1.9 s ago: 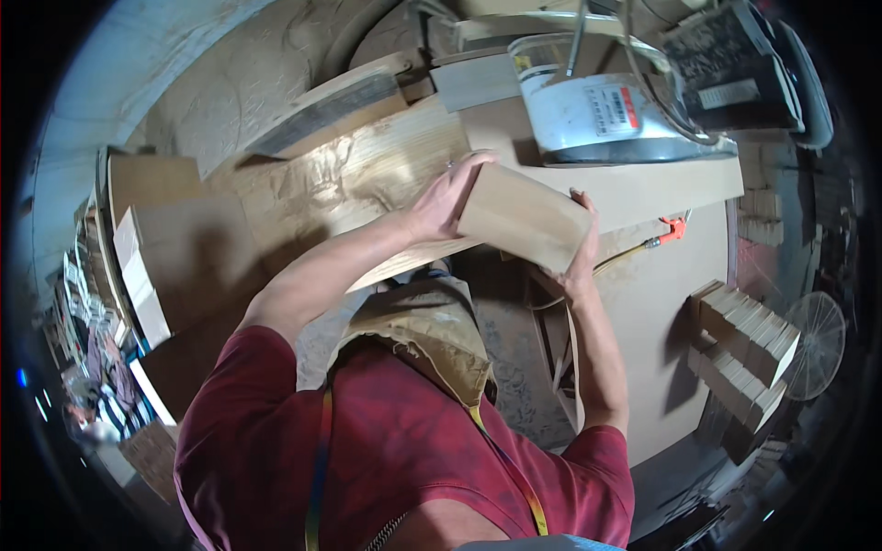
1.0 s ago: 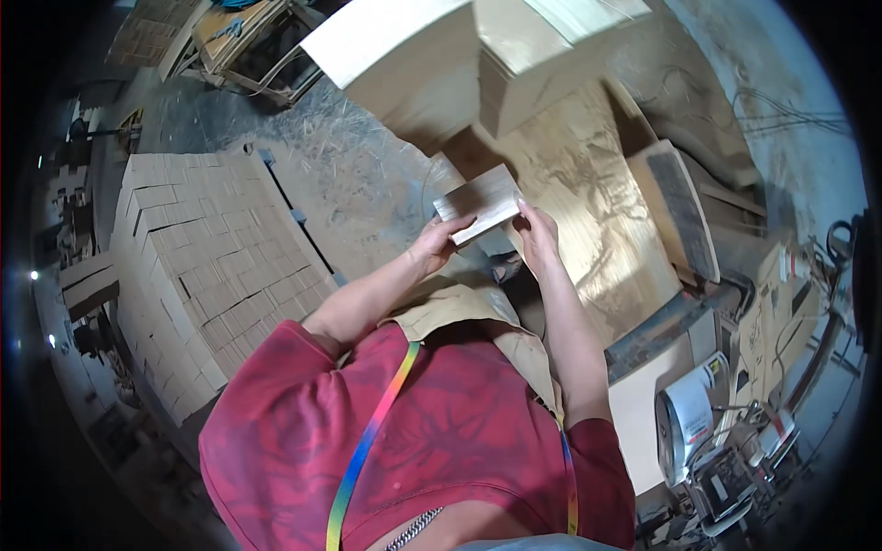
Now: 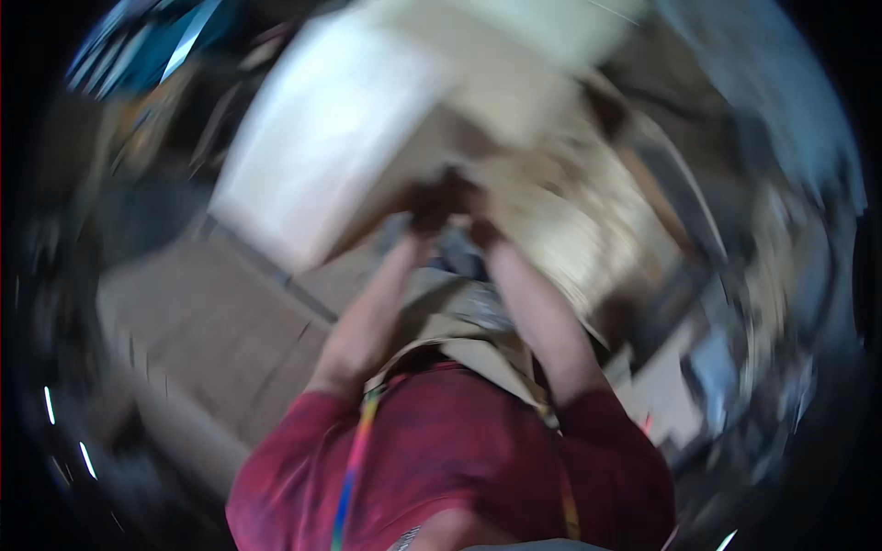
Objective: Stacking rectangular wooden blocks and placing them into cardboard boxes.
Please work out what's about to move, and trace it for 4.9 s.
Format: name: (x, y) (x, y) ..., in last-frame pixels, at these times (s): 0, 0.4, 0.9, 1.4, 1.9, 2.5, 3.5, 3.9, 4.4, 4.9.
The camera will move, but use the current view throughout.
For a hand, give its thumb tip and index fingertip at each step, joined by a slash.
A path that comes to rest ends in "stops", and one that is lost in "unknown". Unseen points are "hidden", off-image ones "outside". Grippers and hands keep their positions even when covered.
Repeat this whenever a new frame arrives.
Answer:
squared stack of wooden boards: (441, 196) (527, 210) (527, 210) (527, 210) (527, 210) (527, 210) hidden hidden hidden hidden
thin pale wooden board: hidden hidden (670, 226) (442, 240) (500, 193) (437, 167) hidden hidden hidden hidden
left hand: (427, 216)/(435, 214) (385, 275)/(383, 280) (355, 256)/(352, 267) (427, 246)/(428, 245) (505, 225)/(507, 225) (431, 183)/(436, 188) (543, 218)/(536, 216) (535, 271)/(531, 262) (532, 380)/(543, 379) (584, 311)/(601, 309)
right hand: (456, 180)/(446, 189) (627, 264)/(617, 258) (654, 223)/(646, 211) (460, 222)/(453, 227) (519, 181)/(511, 192) (428, 169)/(437, 167) (377, 309)/(371, 302) (395, 318)/(396, 309) (367, 333)/(368, 322) (420, 338)/(421, 333)

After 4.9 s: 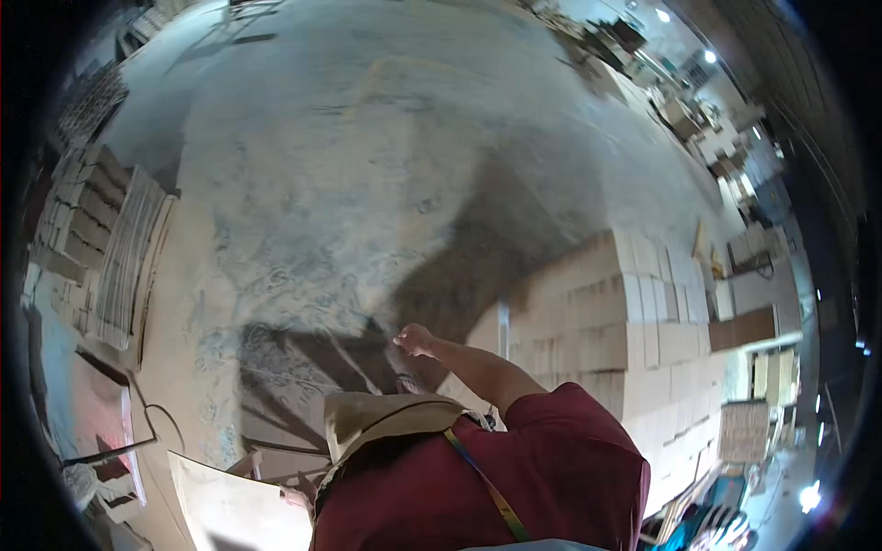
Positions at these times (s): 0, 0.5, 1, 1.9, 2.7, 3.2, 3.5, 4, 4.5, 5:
tall staggered stack of wooden boards: outside outside outside outside (394, 534) (339, 510) (350, 524) outside outside outside
left hand: (296, 474)/(284, 485) (297, 477)/(297, 479) (361, 493)/(368, 509) (363, 359)/(382, 360) (392, 445)/(398, 446) (341, 432)/(357, 436) (353, 459)/(367, 462) unknown
right hand: (399, 342)/(400, 344) (405, 345)/(409, 351) (310, 333)/(317, 334) (248, 453)/(246, 445) (362, 546)/(356, 527) (356, 498)/(362, 483) (363, 515)/(363, 499) (383, 546)/(388, 527) outside outside

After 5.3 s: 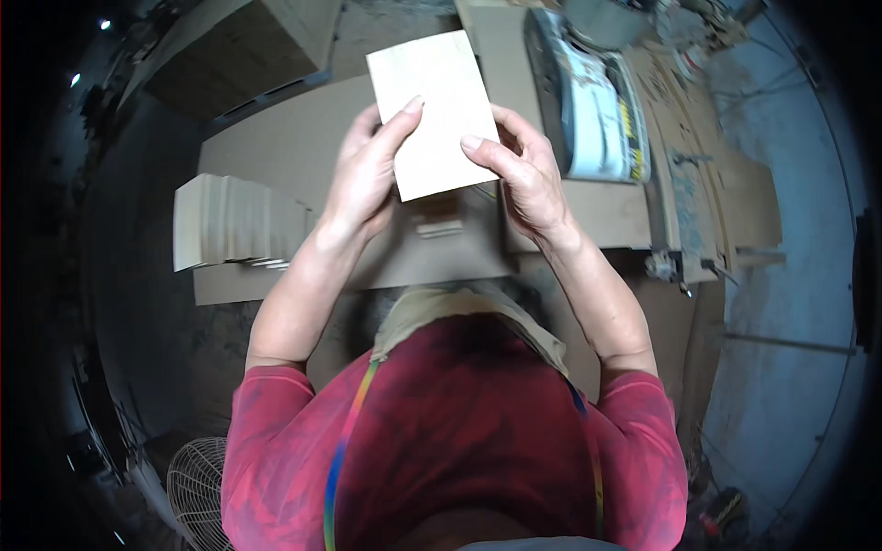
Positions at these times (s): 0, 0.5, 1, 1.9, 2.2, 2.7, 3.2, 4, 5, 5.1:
small fanned stack of wooden boards: (433, 116) (506, 204) (524, 212) (515, 220) (516, 225) (519, 227) (521, 229) (519, 229) stops
thin pale wooden board: hidden hidden (541, 203) (616, 205) hidden hidden hidden hidden hidden hidden
thin pale wooden board: hidden hidden hidden hidden (572, 224) (611, 213) hidden hidden hidden hidden
thin pale wooden board: hidden hidden hidden hidden hidden hidden hidden hidden (614, 240) (610, 220)
left hand: (411, 110)/(405, 109) (488, 196)/(476, 174) (509, 196)/(499, 173) (495, 194)/(488, 184) (502, 199)/(498, 189) (498, 205)/(492, 193) (498, 205)/(495, 190) (506, 203)/(498, 192) (497, 212)/(493, 199) (494, 208)/(491, 198)
right hand: (478, 143)/(471, 112) (533, 224)/(527, 208) (530, 241)/(546, 217) (560, 215)/(575, 196) (556, 263)/(582, 236) (590, 214)/(603, 199) (596, 269)/(616, 254) (564, 267)/(587, 246) (597, 266)/(614, 253) (594, 241)/(609, 230)

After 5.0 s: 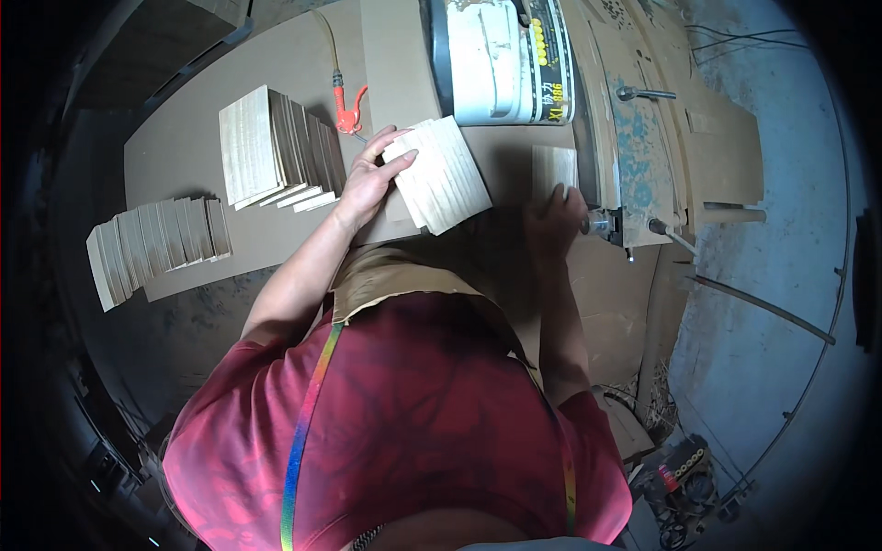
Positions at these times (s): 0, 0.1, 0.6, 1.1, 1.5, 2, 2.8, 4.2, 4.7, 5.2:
small fanned stack of wooden boards: (438, 174) (433, 173) (432, 172) (443, 173) (446, 175) (446, 174) (440, 174) (440, 176) (431, 158) (433, 177)
thin pale wooden board: (554, 175) (549, 153) (554, 127) hidden hidden hidden hidden hidden hidden hidden
thin pale wooden board: hidden hidden (491, 177) (557, 146) hidden hidden hidden hidden hidden hidden
thin pale wooden board: hidden hidden hidden hidden (500, 166) (557, 141) hidden hidden hidden hidden
thin pale wooden board: hidden hidden hidden hidden hidden hidden hidden (558, 171) (564, 129) hidden
thin pale wooden board: hidden hidden hidden hidden hidden hidden hidden hidden (445, 158) (543, 167)
left hand: (411, 155)/(409, 140) (408, 151)/(407, 138) (427, 147)/(421, 132) (419, 157)/(415, 144) (434, 143)/(430, 137) (423, 147)/(419, 139) (421, 158)/(415, 147) (426, 163)/(418, 139) (433, 152)/(416, 119) (414, 172)/(407, 130)
right hand: (537, 201)/(556, 188) (534, 174)/(551, 163) (478, 210)/(503, 179) (515, 161)/(534, 144) (485, 208)/(513, 176) (527, 139)/(545, 126) (518, 154)/(543, 136) (541, 197)/(564, 175) (436, 195)/(471, 154) (529, 192)/(551, 172)

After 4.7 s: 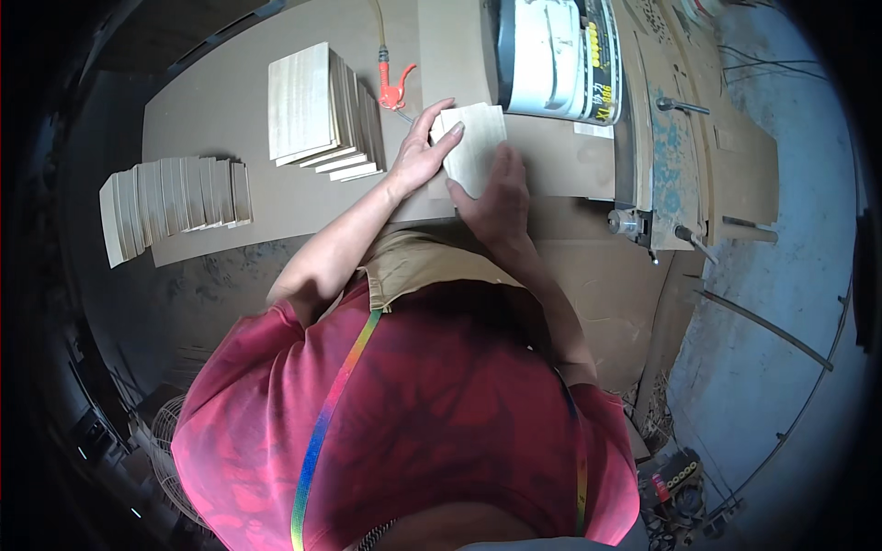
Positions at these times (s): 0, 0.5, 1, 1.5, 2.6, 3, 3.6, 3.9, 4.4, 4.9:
small fanned stack of wooden boards: (459, 145) (459, 164) (455, 166) (462, 159) (462, 167) (464, 158) (457, 161) stops
thin pale wooden board: (477, 145) (569, 165) (582, 153) (593, 128) hidden hidden hidden hidden hidden hidden
thin pale wooden board: hidden hidden hidden hidden (583, 168) (588, 140) hidden hidden hidden hidden
thin pale wooden board: hidden hidden hidden hidden hidden hidden (587, 162) (589, 142) hidden hidden
thin pale wooden board: hidden hidden hidden hidden hidden hidden hidden hidden (589, 158) (596, 131)
left hand: (462, 139)/(448, 106) (442, 157)/(437, 116) (438, 149)/(429, 116) (462, 132)/(448, 110) (436, 149)/(436, 122) (445, 137)/(437, 118) (434, 148)/(433, 122) (435, 138)/(427, 118) (436, 150)/(434, 128) (443, 148)/(437, 128)
right hand: (461, 182)/(500, 145) (552, 189)/(575, 172) (565, 166)/(582, 158) (485, 183)/(522, 152) (559, 197)/(582, 177) (510, 150)/(527, 128) (565, 182)/(585, 168) (496, 157)/(514, 138) (569, 190)/(584, 179) (481, 199)/(511, 168)

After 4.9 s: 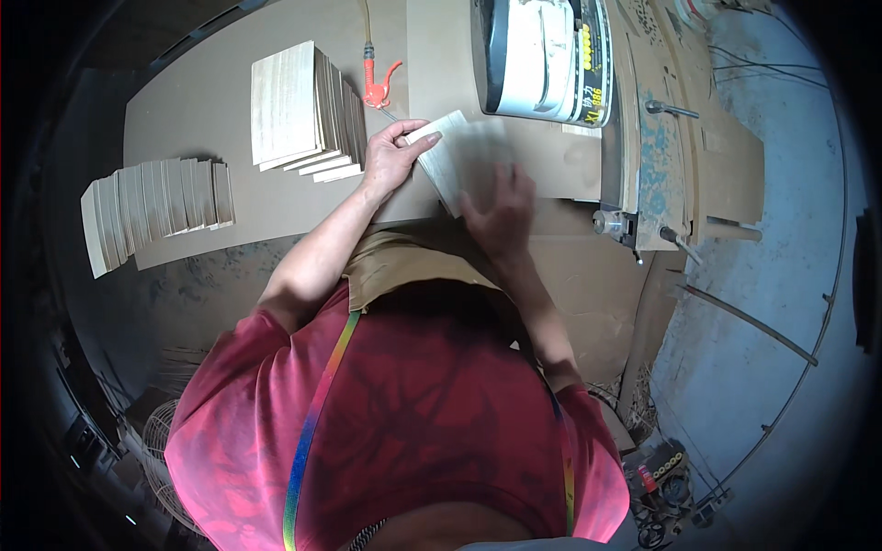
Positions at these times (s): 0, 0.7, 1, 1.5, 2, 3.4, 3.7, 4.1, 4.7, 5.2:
thin pale wooden board: (484, 160) (579, 134) hidden hidden hidden hidden hidden hidden hidden hidden
thin pale wooden board: hidden (459, 140) (561, 177) (578, 133) hidden hidden hidden hidden hidden hidden
thin pale wooden board: hidden hidden hidden hidden hidden hidden hidden (538, 171) (578, 138) hidden
thin pale wooden board: hidden hidden hidden hidden hidden hidden hidden hidden (467, 154) (574, 145)
right hand: (464, 197)/(494, 166) (455, 176)/(477, 148) (539, 206)/(563, 189) (457, 174)/(475, 148) (452, 197)/(469, 174) (546, 167)/(566, 155) (466, 163)/(483, 143) (520, 201)/(542, 183) (457, 190)/(480, 163) (553, 144)/(567, 132)

